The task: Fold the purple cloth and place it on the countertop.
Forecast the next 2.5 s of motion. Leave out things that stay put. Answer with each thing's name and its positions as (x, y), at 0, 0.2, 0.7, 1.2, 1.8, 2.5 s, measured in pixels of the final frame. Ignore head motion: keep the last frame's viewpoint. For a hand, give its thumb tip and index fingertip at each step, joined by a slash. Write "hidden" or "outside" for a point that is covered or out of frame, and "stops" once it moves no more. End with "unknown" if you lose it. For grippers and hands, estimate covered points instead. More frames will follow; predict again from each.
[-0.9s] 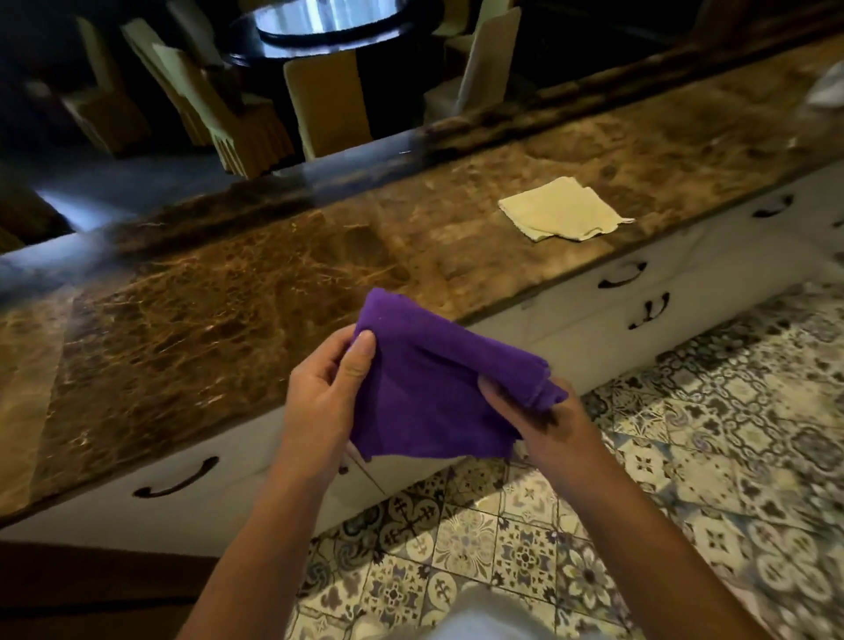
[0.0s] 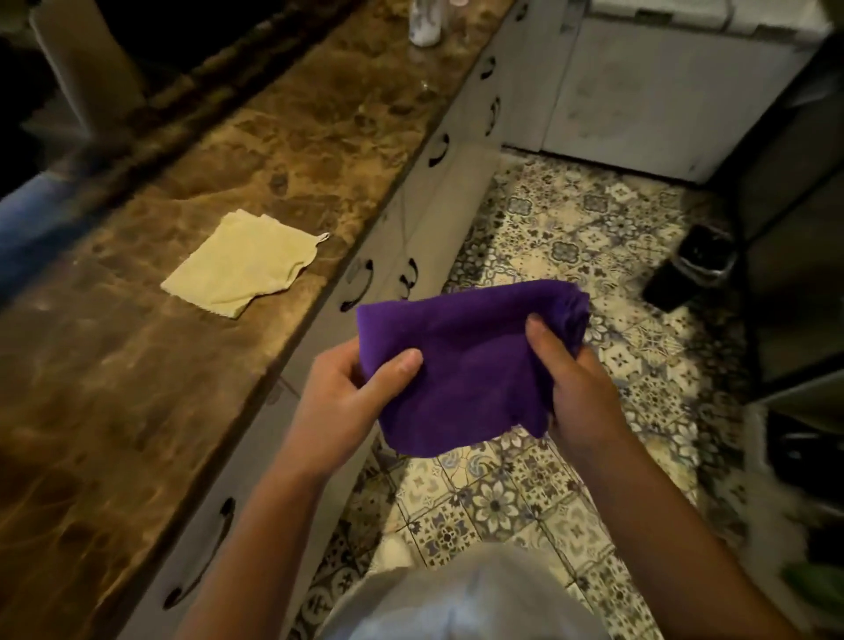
purple cloth: (468, 366) (498, 312) (558, 187) (470, 106) (340, 105) (312, 177)
left hand: (414, 348)/(427, 350) (439, 280)/(459, 292) (513, 161)/(518, 183) (426, 89)/(432, 135) (294, 100)/(312, 130) (271, 176)/(269, 196)
right hand: (521, 329)/(504, 322) (549, 277)/(531, 279) (600, 156)/(580, 175) (497, 69)/(490, 94) (345, 71)/(357, 98) (311, 155)/(325, 160)

